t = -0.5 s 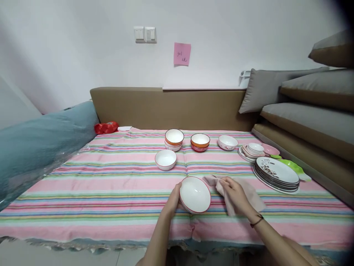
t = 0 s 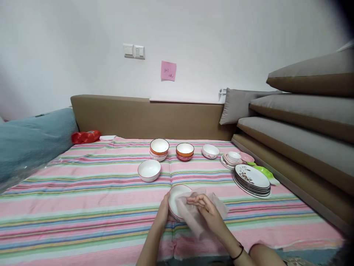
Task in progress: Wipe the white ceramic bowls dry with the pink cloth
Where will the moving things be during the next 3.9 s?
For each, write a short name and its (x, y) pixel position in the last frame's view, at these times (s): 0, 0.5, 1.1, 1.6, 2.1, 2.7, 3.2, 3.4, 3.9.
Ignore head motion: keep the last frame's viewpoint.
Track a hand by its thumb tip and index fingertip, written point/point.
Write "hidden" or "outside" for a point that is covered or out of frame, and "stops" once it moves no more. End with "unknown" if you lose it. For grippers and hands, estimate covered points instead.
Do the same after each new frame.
white bowl with red rim: (179, 201) (182, 200) (184, 202) (186, 203) (187, 199) (193, 197) (190, 198) (193, 197) (188, 196)
left hand: (171, 191)/(177, 195) (176, 193)/(180, 194) (176, 190)/(182, 194) (179, 191)/(184, 193) (180, 187)/(184, 191) (189, 184)/(192, 190) (184, 185)/(188, 190) (188, 185)/(191, 189) (180, 183)/(178, 185)
right hand: (198, 203)/(195, 202) (188, 205)/(182, 203) (190, 220)/(184, 218) (196, 226)/(186, 214) (193, 226)/(184, 212) (192, 227)/(181, 202) (194, 223)/(183, 200) (194, 227)/(180, 202) (196, 223)/(188, 217)

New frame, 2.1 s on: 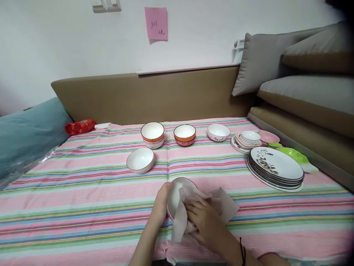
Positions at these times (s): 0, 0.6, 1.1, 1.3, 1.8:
left hand: (172, 183)/(177, 186) (181, 181)/(186, 186) (176, 181)/(183, 185) (180, 182)/(186, 185) (171, 179)/(171, 178)
right hand: (187, 228)/(177, 210) (185, 230)/(173, 199) (189, 224)/(177, 196) (189, 229)/(173, 199) (191, 224)/(182, 216)

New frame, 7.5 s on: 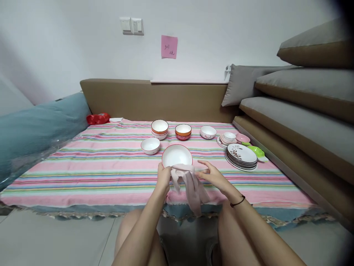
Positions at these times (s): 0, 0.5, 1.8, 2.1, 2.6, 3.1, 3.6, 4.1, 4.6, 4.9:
white bowl with red rim: (177, 158) (178, 159) (183, 162) (184, 163) (183, 161) (183, 160) (183, 161) (186, 164) stops
pink cloth: (189, 185) (191, 182) (193, 177) stops
left hand: (174, 167)/(170, 161) (172, 170)/(168, 164) (178, 172)/(174, 163) (181, 172)/(175, 164) (180, 167)/(173, 162) (180, 166)/(174, 163) (177, 158)/(174, 162) (177, 162)/(174, 165) stops
right hand: (195, 172)/(196, 160) (201, 160)/(200, 161) (183, 184)/(181, 173) (186, 179)/(180, 176) (192, 174)/(188, 181) (181, 184)/(181, 182) (187, 176)/(182, 175) (183, 183)/(182, 184) (184, 188)/(181, 184) (184, 183)/(180, 182)

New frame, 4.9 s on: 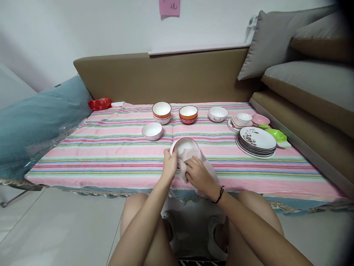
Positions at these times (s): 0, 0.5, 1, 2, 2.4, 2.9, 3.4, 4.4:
left hand: (175, 148)/(173, 151) (180, 160)/(175, 152) (171, 160)/(170, 147) (174, 161)/(173, 148) (173, 161)/(172, 147) (172, 163)/(174, 155) (173, 164)/(175, 155) (180, 156)/(176, 156)
right hand: (185, 171)/(180, 169) (184, 172)/(178, 169) (191, 164)/(183, 159) (191, 160)/(187, 159) (188, 164)/(187, 159) (197, 162)/(188, 161) (188, 169)/(187, 172) (186, 172)/(182, 172)

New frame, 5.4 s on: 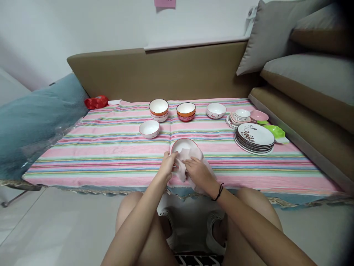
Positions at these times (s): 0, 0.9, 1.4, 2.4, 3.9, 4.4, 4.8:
white bowl with red rim: (186, 152) (180, 159) (192, 142) (186, 146) (184, 151) (182, 149) (180, 147)
left hand: (179, 151)/(175, 154) (178, 149)/(175, 157) (185, 142)/(181, 139) (175, 139)/(187, 142) (169, 136)/(181, 140) unknown
right hand: (187, 168)/(181, 166) (187, 170)/(184, 172) (195, 150)/(195, 149) (193, 165)/(200, 170) (191, 163)/(184, 157) (182, 166)/(177, 163) (180, 169)/(175, 162)

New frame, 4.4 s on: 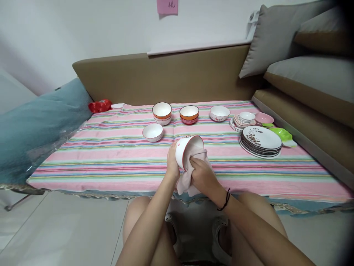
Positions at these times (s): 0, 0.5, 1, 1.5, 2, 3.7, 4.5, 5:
right hand: (187, 171)/(182, 168) (186, 174)/(180, 166) (194, 168)/(186, 156) (191, 171)/(183, 164) (191, 175)/(182, 163) (182, 189)/(177, 167) (190, 174)/(180, 163) (195, 168)/(187, 163)

